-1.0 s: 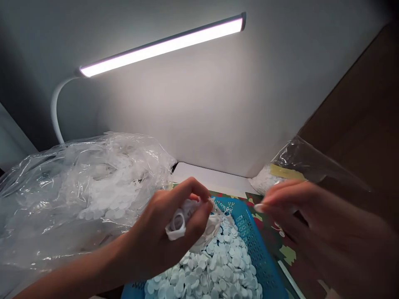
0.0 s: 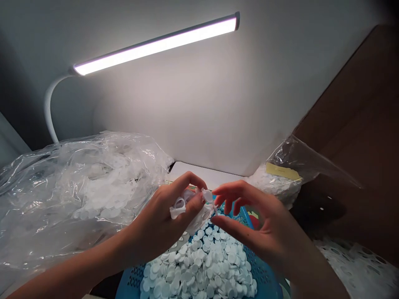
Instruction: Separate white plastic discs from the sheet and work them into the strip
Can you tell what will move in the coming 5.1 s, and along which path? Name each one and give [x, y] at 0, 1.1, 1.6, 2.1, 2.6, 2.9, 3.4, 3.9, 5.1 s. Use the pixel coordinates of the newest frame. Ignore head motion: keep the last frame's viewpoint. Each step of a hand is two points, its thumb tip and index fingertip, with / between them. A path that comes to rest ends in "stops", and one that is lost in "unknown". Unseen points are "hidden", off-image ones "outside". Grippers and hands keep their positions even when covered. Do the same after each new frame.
white perforated plastic sheet: [195, 211] [187, 228] [192, 245] [193, 235] [196, 234] [196, 233] [201, 237] [173, 229] [170, 232]
left hand: [205, 194]/[206, 198] [211, 201]/[203, 219] [209, 221]/[199, 244] [207, 218]/[203, 232] [207, 218]/[206, 236] [208, 217]/[207, 233] [213, 228]/[203, 246] [183, 188]/[179, 202] [190, 191]/[173, 195]
right hand: [216, 219]/[216, 200] [221, 200]/[231, 219] [212, 229]/[222, 249] [217, 210]/[234, 221] [224, 208]/[225, 226] [215, 214]/[231, 216] [216, 229]/[217, 242] [229, 238]/[245, 262] [220, 236]/[231, 250]

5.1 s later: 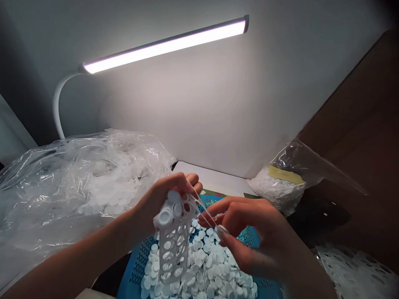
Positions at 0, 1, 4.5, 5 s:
white perforated plastic sheet: [175, 230] [181, 222] [187, 229] [185, 236]
left hand: [195, 191]/[178, 194] [207, 183]/[190, 192] [211, 181]/[198, 194] [209, 179]/[198, 196]
right hand: [224, 236]/[235, 251] [215, 226]/[235, 238] [196, 279]/[197, 293] [202, 228]/[193, 226]

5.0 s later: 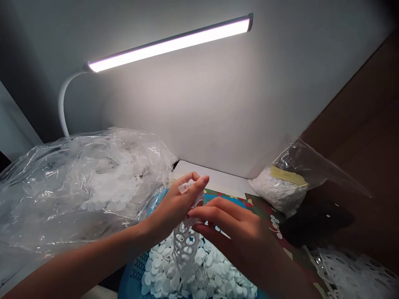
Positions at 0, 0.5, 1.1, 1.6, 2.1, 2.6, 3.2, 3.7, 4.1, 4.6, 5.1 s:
white perforated plastic sheet: [186, 233] [186, 203] [184, 224] [186, 225] [184, 218] [183, 209] [192, 215] [215, 192] [216, 189] [219, 188] [208, 208]
left hand: [211, 177]/[199, 194] [200, 166]/[192, 179] [207, 176]/[197, 199] [208, 179]/[193, 205] [203, 172]/[191, 192] [197, 168]/[188, 186] [208, 175]/[205, 193] unknown

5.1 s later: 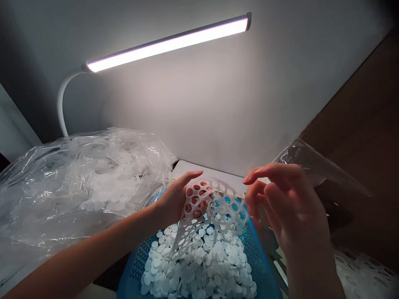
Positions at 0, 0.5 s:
white perforated plastic sheet: [207, 208] [197, 214]
left hand: [202, 171]/[209, 196] [209, 184]/[210, 197]
right hand: [267, 181]/[260, 178] [210, 212]/[212, 175]

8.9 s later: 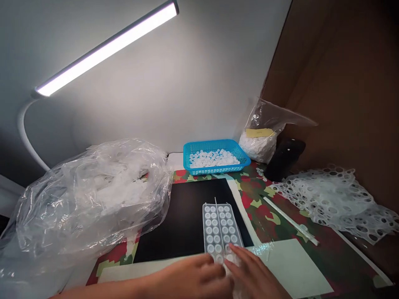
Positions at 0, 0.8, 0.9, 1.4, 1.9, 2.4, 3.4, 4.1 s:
white plastic strip filled with discs: [221, 243] [219, 243] [218, 241] [214, 230] [214, 230] [212, 226] [214, 225] [213, 231]
long white craft knife: [291, 220] [271, 216] [261, 211] [230, 204] [226, 215] [222, 214] [225, 208] [226, 222]
left hand: outside [218, 265]/[230, 233] [217, 265]/[229, 233] [213, 247]/[225, 232] [213, 246]/[220, 235] [214, 242]/[219, 232] [216, 251]/[219, 233] [208, 234]/[210, 219]
right hand: [234, 297]/[221, 263] [256, 205]/[255, 203] [245, 199]/[239, 193] [205, 206]/[207, 212] [208, 217]/[203, 218] [208, 214]/[200, 214] [214, 203]/[203, 200] [210, 213]/[203, 214]

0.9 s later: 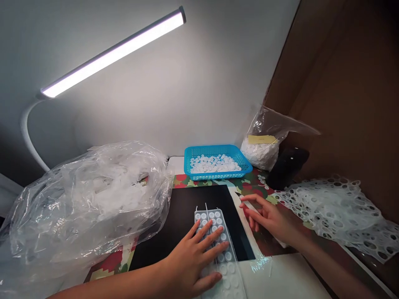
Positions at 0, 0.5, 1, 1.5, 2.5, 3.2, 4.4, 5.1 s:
white plastic strip filled with discs: [218, 252] [214, 240] [214, 240] [212, 236] [215, 235] [213, 242] stops
long white craft knife: [264, 223] [232, 214] [227, 225] [223, 225] [226, 218] [227, 233] [225, 227] [228, 204]
left hand: [217, 280]/[230, 245] [213, 259]/[226, 243] [213, 257]/[220, 246] [215, 253]/[219, 242] [216, 264]/[220, 244] [208, 245]/[211, 228] [209, 249]/[212, 233] [209, 250]/[211, 234]
right hand: [247, 208]/[241, 202] [205, 214]/[208, 221] [208, 226]/[203, 227] [208, 223]/[200, 222] [214, 211]/[204, 208] [211, 222]/[203, 223] [211, 216]/[201, 216] [211, 211]/[210, 214]

